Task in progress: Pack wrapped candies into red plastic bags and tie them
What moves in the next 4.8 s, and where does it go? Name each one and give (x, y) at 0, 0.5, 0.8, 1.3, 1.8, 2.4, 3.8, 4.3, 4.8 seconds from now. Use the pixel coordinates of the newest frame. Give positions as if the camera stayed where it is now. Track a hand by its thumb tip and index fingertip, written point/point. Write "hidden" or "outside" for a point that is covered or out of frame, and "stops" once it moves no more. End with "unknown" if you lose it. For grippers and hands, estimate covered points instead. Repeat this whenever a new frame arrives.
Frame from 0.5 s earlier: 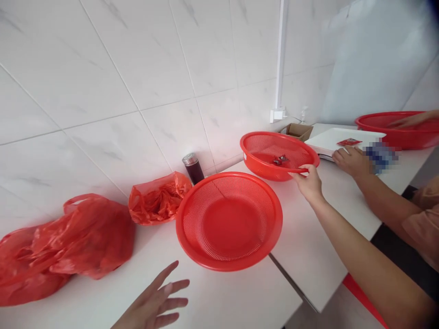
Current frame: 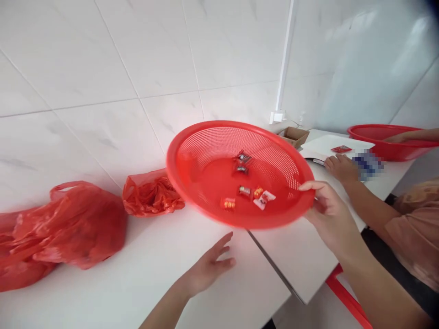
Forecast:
red colander basket with candies: (239, 175) (204, 254) (233, 214) stops
thin red plastic bag: hidden hidden hidden hidden hidden hidden (154, 224) (158, 189) (139, 202)
left hand: (230, 257)/(231, 234) (146, 282)/(157, 274) (143, 289)/(155, 281) (139, 295)/(153, 285) (136, 301)/(152, 290) (143, 298)/(156, 289) (169, 239)/(167, 224) (169, 231)/(170, 226) (179, 224)/(179, 209)
right hand: (294, 204)/(301, 191) (255, 263)/(259, 248) (263, 248)/(267, 227) (165, 213)/(167, 209) (162, 193)/(165, 186) (151, 191)/(155, 184) (142, 227)/(138, 224) (155, 156)/(149, 150) (128, 168)/(122, 164)

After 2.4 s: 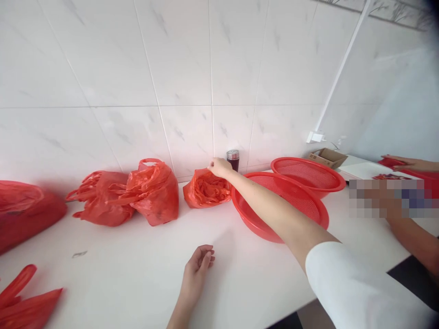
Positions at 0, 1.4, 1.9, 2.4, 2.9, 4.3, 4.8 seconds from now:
thin red plastic bag: hidden (213, 201) (224, 174) (222, 179) (242, 194) outside (220, 295)
left hand: (210, 251)/(213, 250) (220, 217)/(217, 205) (221, 210)/(221, 207) (233, 206)/(233, 195) unknown
right hand: (209, 176)/(211, 171) (206, 201)/(201, 198) (231, 148)/(225, 143) (223, 152)/(219, 149) (259, 170)/(258, 167) (238, 327)/(217, 303) (225, 305)/(212, 303)

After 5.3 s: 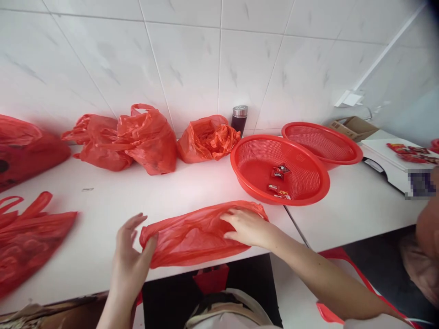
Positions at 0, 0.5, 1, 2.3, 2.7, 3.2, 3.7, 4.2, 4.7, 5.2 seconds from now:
thin red plastic bag: (200, 235) (233, 227) (219, 225) (200, 192) stops
small dark red wrapped candy: (273, 187) (273, 187) (273, 187) (212, 195) (199, 185) (203, 193) (205, 195) (198, 195) stops
red candy with yellow lettering: (283, 193) (283, 193) (283, 193) (283, 193) (283, 193) (283, 193) (283, 193) (283, 193) (251, 194) (206, 195)
left hand: (159, 232)/(152, 222) (210, 247)/(218, 239) (174, 223)/(189, 204) (186, 207)/(182, 196) (201, 186)/(199, 189) (202, 193)/(201, 195) (203, 194)/(204, 196) (183, 185)/(186, 181) (183, 185)/(186, 184) (195, 189)/(198, 188)
right hand: (226, 233)/(219, 221) (219, 243)/(208, 218) (248, 237)/(226, 214) (212, 203)/(212, 196) (201, 189)/(201, 186) (208, 187)/(211, 197) (208, 187)/(213, 198) (259, 166)/(259, 163) (279, 194)/(279, 188) (209, 192)/(211, 191)

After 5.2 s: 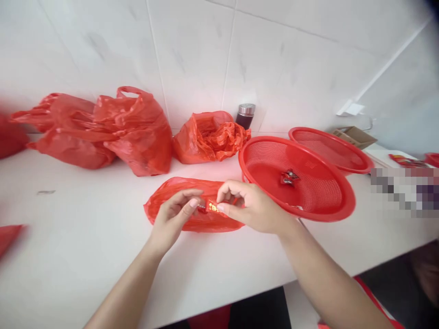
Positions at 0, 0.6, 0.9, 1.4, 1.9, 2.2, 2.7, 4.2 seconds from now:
red candy with yellow lettering: (213, 207) (200, 201) (201, 199) (198, 197) (205, 204) stops
left hand: (198, 199)/(201, 196) (196, 197)/(196, 200) (185, 189)/(192, 198) (192, 197)/(191, 197) (201, 206)/(200, 203) (200, 203)/(200, 202) (202, 204)/(199, 204) (197, 198)/(198, 198)
right hand: (221, 204)/(224, 203) (206, 192)/(208, 200) (208, 192)/(210, 199) (213, 189)/(206, 188) (210, 189)/(218, 206) (207, 190)/(215, 205) (209, 190)/(217, 206) (200, 208)/(201, 196)

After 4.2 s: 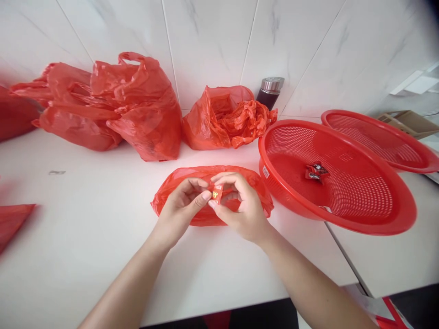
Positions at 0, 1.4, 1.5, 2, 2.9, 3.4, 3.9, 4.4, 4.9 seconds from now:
red candy with yellow lettering: (216, 194) (205, 197) stops
white candy with red fruit picture: (324, 208) (324, 208) (323, 208) (319, 205) (206, 187) (215, 192) (211, 194) stops
left hand: (209, 192)/(210, 192) (200, 188)/(201, 178) (201, 187)/(203, 182) (212, 191)/(210, 188) (200, 187)/(203, 195) (204, 193)/(211, 195) (207, 194)/(211, 200) (209, 196)/(216, 204) (213, 200)/(211, 207)
right hand: (212, 203)/(215, 191) (274, 185)/(272, 179) (337, 167)/(335, 152) (330, 216)/(332, 210) (216, 174)/(216, 194) (234, 178)/(230, 207) (223, 185)/(226, 209) (218, 187)/(227, 210) (224, 185)/(227, 210)

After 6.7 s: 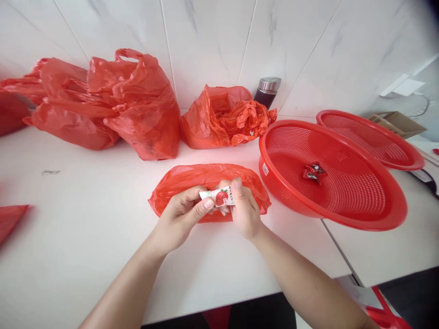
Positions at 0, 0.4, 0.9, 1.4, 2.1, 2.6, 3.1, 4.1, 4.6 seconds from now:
white candy with red fruit picture: (217, 197) (218, 199) (215, 190) (208, 187) (191, 188) (211, 195) (211, 199) (211, 206) (211, 206)
red and black wrapped candy: (316, 169) (316, 169) (316, 169) (316, 169) (316, 169) (319, 172) (232, 184) (212, 191) (214, 193)
left hand: (216, 199)/(217, 213) (215, 200)/(216, 216) (212, 196)/(219, 203) (199, 188)/(198, 207) (198, 184)/(190, 193) (212, 190)/(205, 195) (215, 198)/(216, 196) (213, 191)/(212, 198) (208, 186)/(209, 199)
right hand: (232, 180)/(226, 209) (236, 180)/(227, 212) (215, 189)/(221, 202) (206, 201)/(204, 191) (344, 140)/(348, 126) (314, 183)/(311, 174) (224, 197)/(229, 178) (217, 180)/(215, 190) (219, 180)/(231, 196)

